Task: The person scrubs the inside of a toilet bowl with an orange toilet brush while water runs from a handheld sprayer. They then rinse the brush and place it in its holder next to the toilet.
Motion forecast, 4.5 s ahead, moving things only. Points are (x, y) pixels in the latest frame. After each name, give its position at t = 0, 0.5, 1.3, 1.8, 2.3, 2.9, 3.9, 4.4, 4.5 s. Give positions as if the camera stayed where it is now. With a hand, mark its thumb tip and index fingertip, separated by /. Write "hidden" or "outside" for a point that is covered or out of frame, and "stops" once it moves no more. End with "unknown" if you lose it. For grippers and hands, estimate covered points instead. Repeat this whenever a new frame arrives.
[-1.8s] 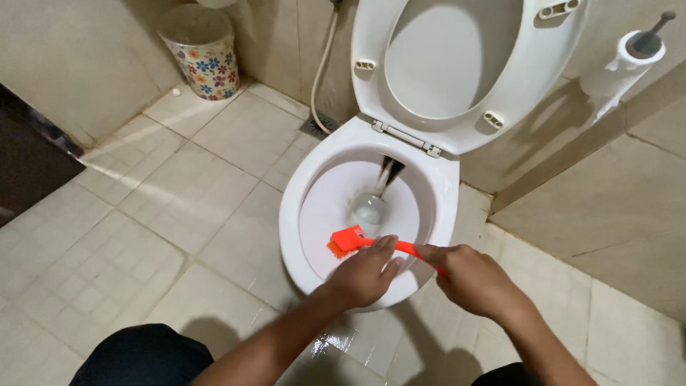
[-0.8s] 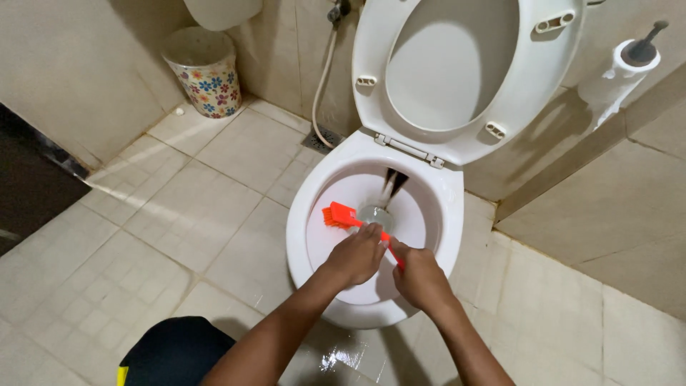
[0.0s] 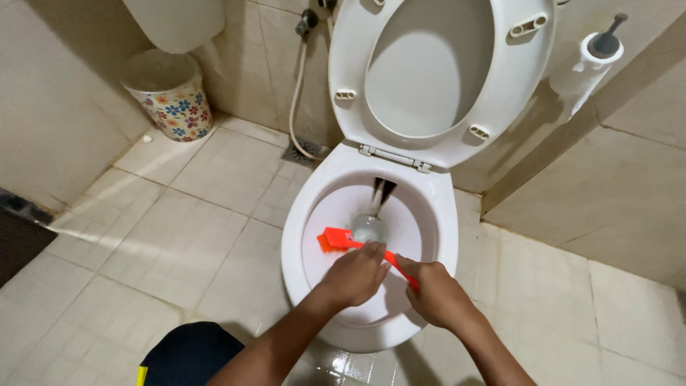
orange toilet brush: (362, 246) (368, 260) (326, 255) (327, 210) (316, 227) (322, 216) (333, 195) (336, 181) (338, 182)
left hand: (386, 267)/(381, 248) (384, 288)/(385, 264) (341, 280)/(346, 261) (333, 239)/(339, 220) (328, 254)/(332, 239) (329, 243)/(333, 228) (346, 222)/(348, 202) (362, 203)/(361, 176) (364, 203)/(366, 180)
right hand: (415, 286)/(393, 255) (435, 303)/(398, 263) (372, 313)/(359, 272) (341, 265)/(351, 236) (339, 286)/(336, 242) (339, 274)/(346, 242) (351, 227)/(367, 212) (379, 205)/(369, 189) (387, 206)/(371, 192)

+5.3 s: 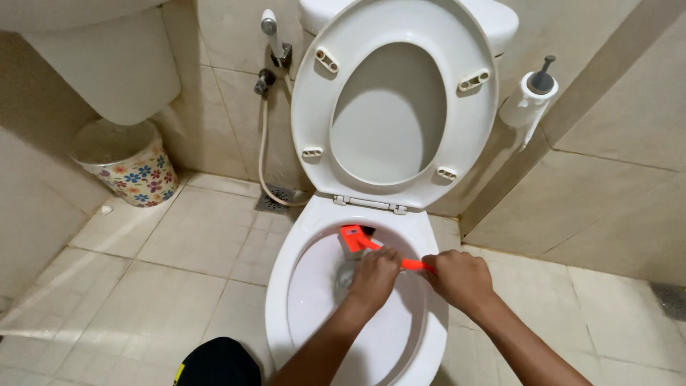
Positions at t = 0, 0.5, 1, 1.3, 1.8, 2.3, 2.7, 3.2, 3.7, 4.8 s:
orange toilet brush: (377, 249) (371, 253) (399, 261) (388, 264) (413, 278) (410, 294) (413, 286) (413, 295) (378, 309) (383, 306)
left hand: (399, 267)/(396, 264) (394, 273)/(388, 267) (417, 285)/(416, 270) (402, 284)/(401, 271) (420, 303)/(421, 278) (418, 315)/(425, 295) (417, 304)/(425, 277) (423, 306)/(431, 286) (394, 313)/(400, 308) (410, 316)/(403, 306)
right hand: (423, 272)/(432, 273) (414, 279)/(427, 276) (430, 291)/(452, 296) (419, 293)/(438, 295) (433, 311)/(456, 323) (443, 325)/(446, 306) (446, 309)/(450, 305) (446, 303)/(462, 313) (429, 311)/(425, 317) (427, 312)/(424, 311)

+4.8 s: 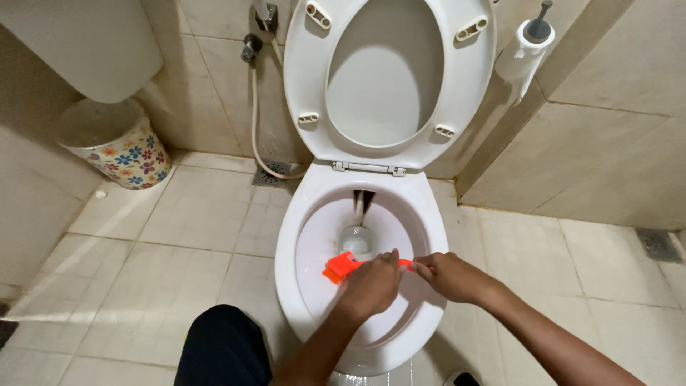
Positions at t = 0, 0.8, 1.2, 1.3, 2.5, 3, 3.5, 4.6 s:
orange toilet brush: (373, 264) (378, 270) (368, 260) (366, 260) (384, 277) (367, 268) (388, 274) (387, 268)
left hand: (399, 271)/(391, 263) (402, 280)/(399, 260) (391, 268)/(387, 252) (389, 266)/(386, 252) (410, 286)/(399, 277) (392, 279)/(384, 264) (419, 284)/(407, 266) (412, 259)/(400, 268)
right hand: (414, 266)/(411, 267) (419, 272)/(419, 275) (406, 266)/(409, 273) (404, 265)/(406, 270) (424, 282)/(426, 283) (404, 281)/(406, 277) (437, 280)/(430, 271) (429, 270)/(427, 264)

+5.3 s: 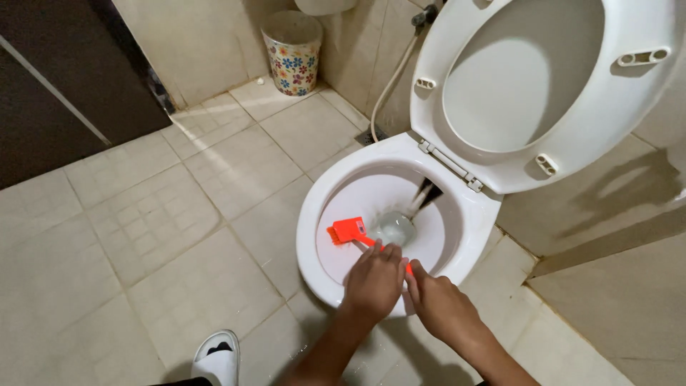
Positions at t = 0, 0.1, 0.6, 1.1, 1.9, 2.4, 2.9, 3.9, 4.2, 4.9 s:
orange toilet brush: (376, 247) (376, 243) (376, 253) (386, 256) (381, 253) (382, 251) (368, 234) (392, 249) (380, 235) (377, 239)
left hand: (404, 261)/(397, 254) (402, 259)/(394, 251) (403, 267)/(393, 256) (417, 272)/(403, 268) (407, 269)/(398, 258) (404, 270)/(400, 256) (388, 248)/(384, 240) (409, 264)/(405, 262) (394, 249)/(394, 240) (391, 253)/(388, 251)
right hand: (407, 275)/(411, 270) (406, 273)/(410, 264) (405, 284)/(409, 273) (422, 286)/(421, 272) (410, 283)/(414, 276) (411, 281)/(416, 273) (391, 257)/(397, 257) (415, 273)/(422, 274) (401, 255)/(408, 258) (399, 263)/(405, 259)

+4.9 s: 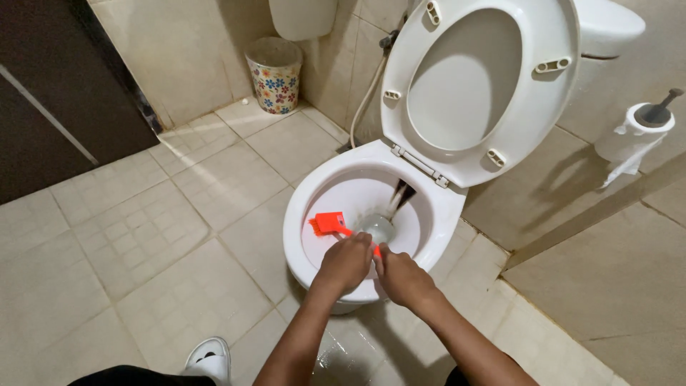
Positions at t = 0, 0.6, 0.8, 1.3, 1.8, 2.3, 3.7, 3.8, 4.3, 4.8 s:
orange toilet brush: (355, 236) (360, 236) (351, 223) (376, 254) (354, 229) (365, 244) (331, 204) (334, 198) (309, 209) (316, 204)
left hand: (369, 248)/(366, 248) (374, 247)/(371, 242) (366, 232)/(365, 228) (397, 269)/(391, 268) (369, 238)/(368, 233) (387, 255)/(380, 256) (341, 223)/(338, 224) (344, 217)/(343, 218) (312, 228)/(314, 229) (318, 223)/(318, 225)
right hand: (376, 256)/(382, 253) (379, 254)/(385, 253) (372, 238)/(378, 240) (409, 275)/(411, 274) (375, 247)/(381, 245) (397, 265)/(400, 258) (337, 227)/(343, 238) (339, 220)/(342, 232) (310, 236)/(322, 241) (315, 226)/(320, 241)

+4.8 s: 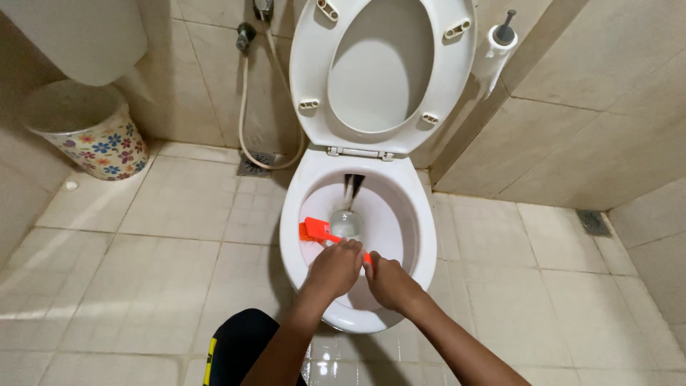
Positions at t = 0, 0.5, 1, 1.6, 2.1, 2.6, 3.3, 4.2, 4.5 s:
orange toilet brush: (343, 242) (382, 256) (398, 255) (372, 248) (360, 244) (381, 250) (367, 257) (363, 256) (381, 256)
left hand: (360, 255)/(356, 256) (404, 272)/(399, 260) (415, 266)/(411, 257) (395, 259)/(389, 249) (380, 253)/(374, 246) (403, 263)/(397, 248) (383, 271)/(380, 254) (379, 268)/(378, 254) (398, 267)/(393, 251)
right hand: (366, 261)/(372, 267) (420, 275)/(421, 261) (429, 269)/(434, 264) (407, 263)/(402, 251) (390, 261)/(390, 248) (415, 266)/(414, 252) (420, 290)/(397, 261) (427, 288)/(395, 261) (446, 280)/(409, 255)

